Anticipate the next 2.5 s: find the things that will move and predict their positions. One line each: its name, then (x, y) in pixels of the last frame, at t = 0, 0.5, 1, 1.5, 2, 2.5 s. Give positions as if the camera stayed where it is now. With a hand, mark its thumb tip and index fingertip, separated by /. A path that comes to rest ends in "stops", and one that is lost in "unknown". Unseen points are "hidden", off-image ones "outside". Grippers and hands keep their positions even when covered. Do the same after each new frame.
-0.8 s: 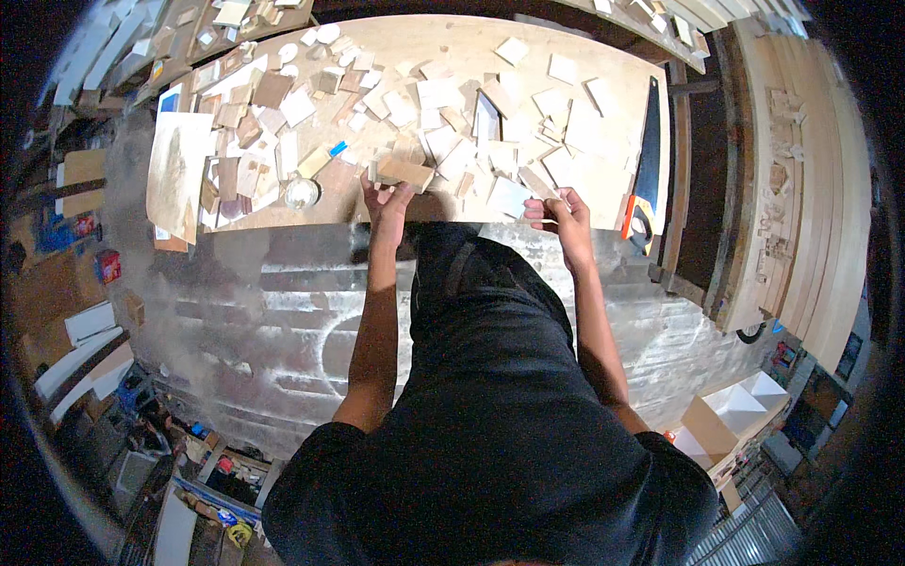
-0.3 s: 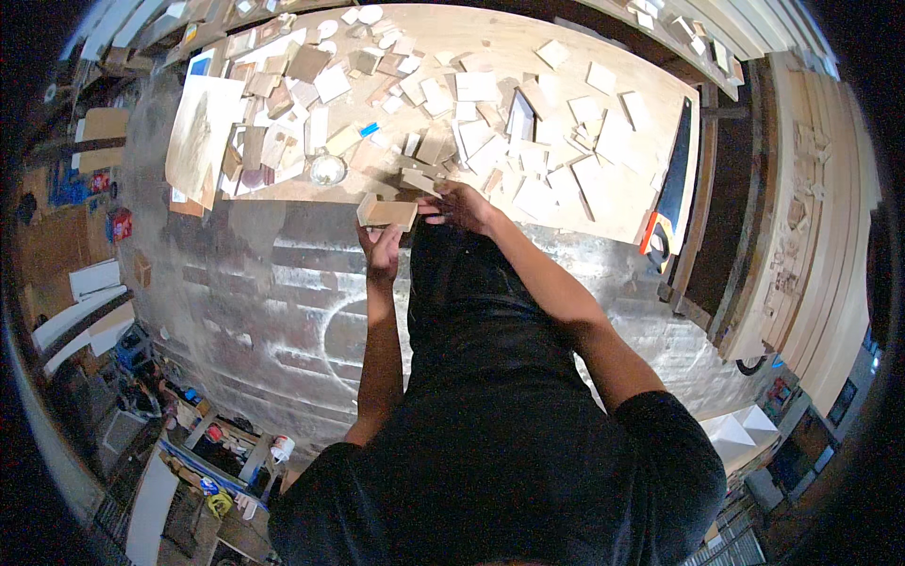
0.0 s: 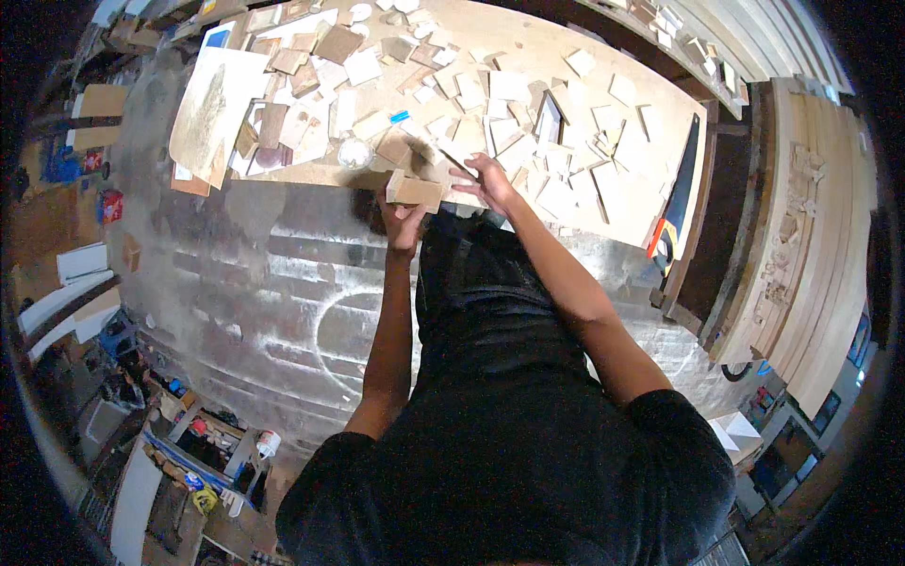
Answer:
thin pale plywood piece: (458, 164) (450, 177) (438, 176) (486, 180) (567, 228) (599, 253)
left hand: (420, 205)/(395, 183) (435, 198)/(406, 163) (425, 199)/(398, 170) (423, 210)/(393, 181) (558, 229)/(556, 220) (594, 253)/(588, 253)
right hand: (469, 159)/(460, 158) (458, 173)/(451, 175) (448, 176)/(448, 177) (476, 184)/(476, 185) (561, 236)/(562, 232) (638, 249)/(653, 239)

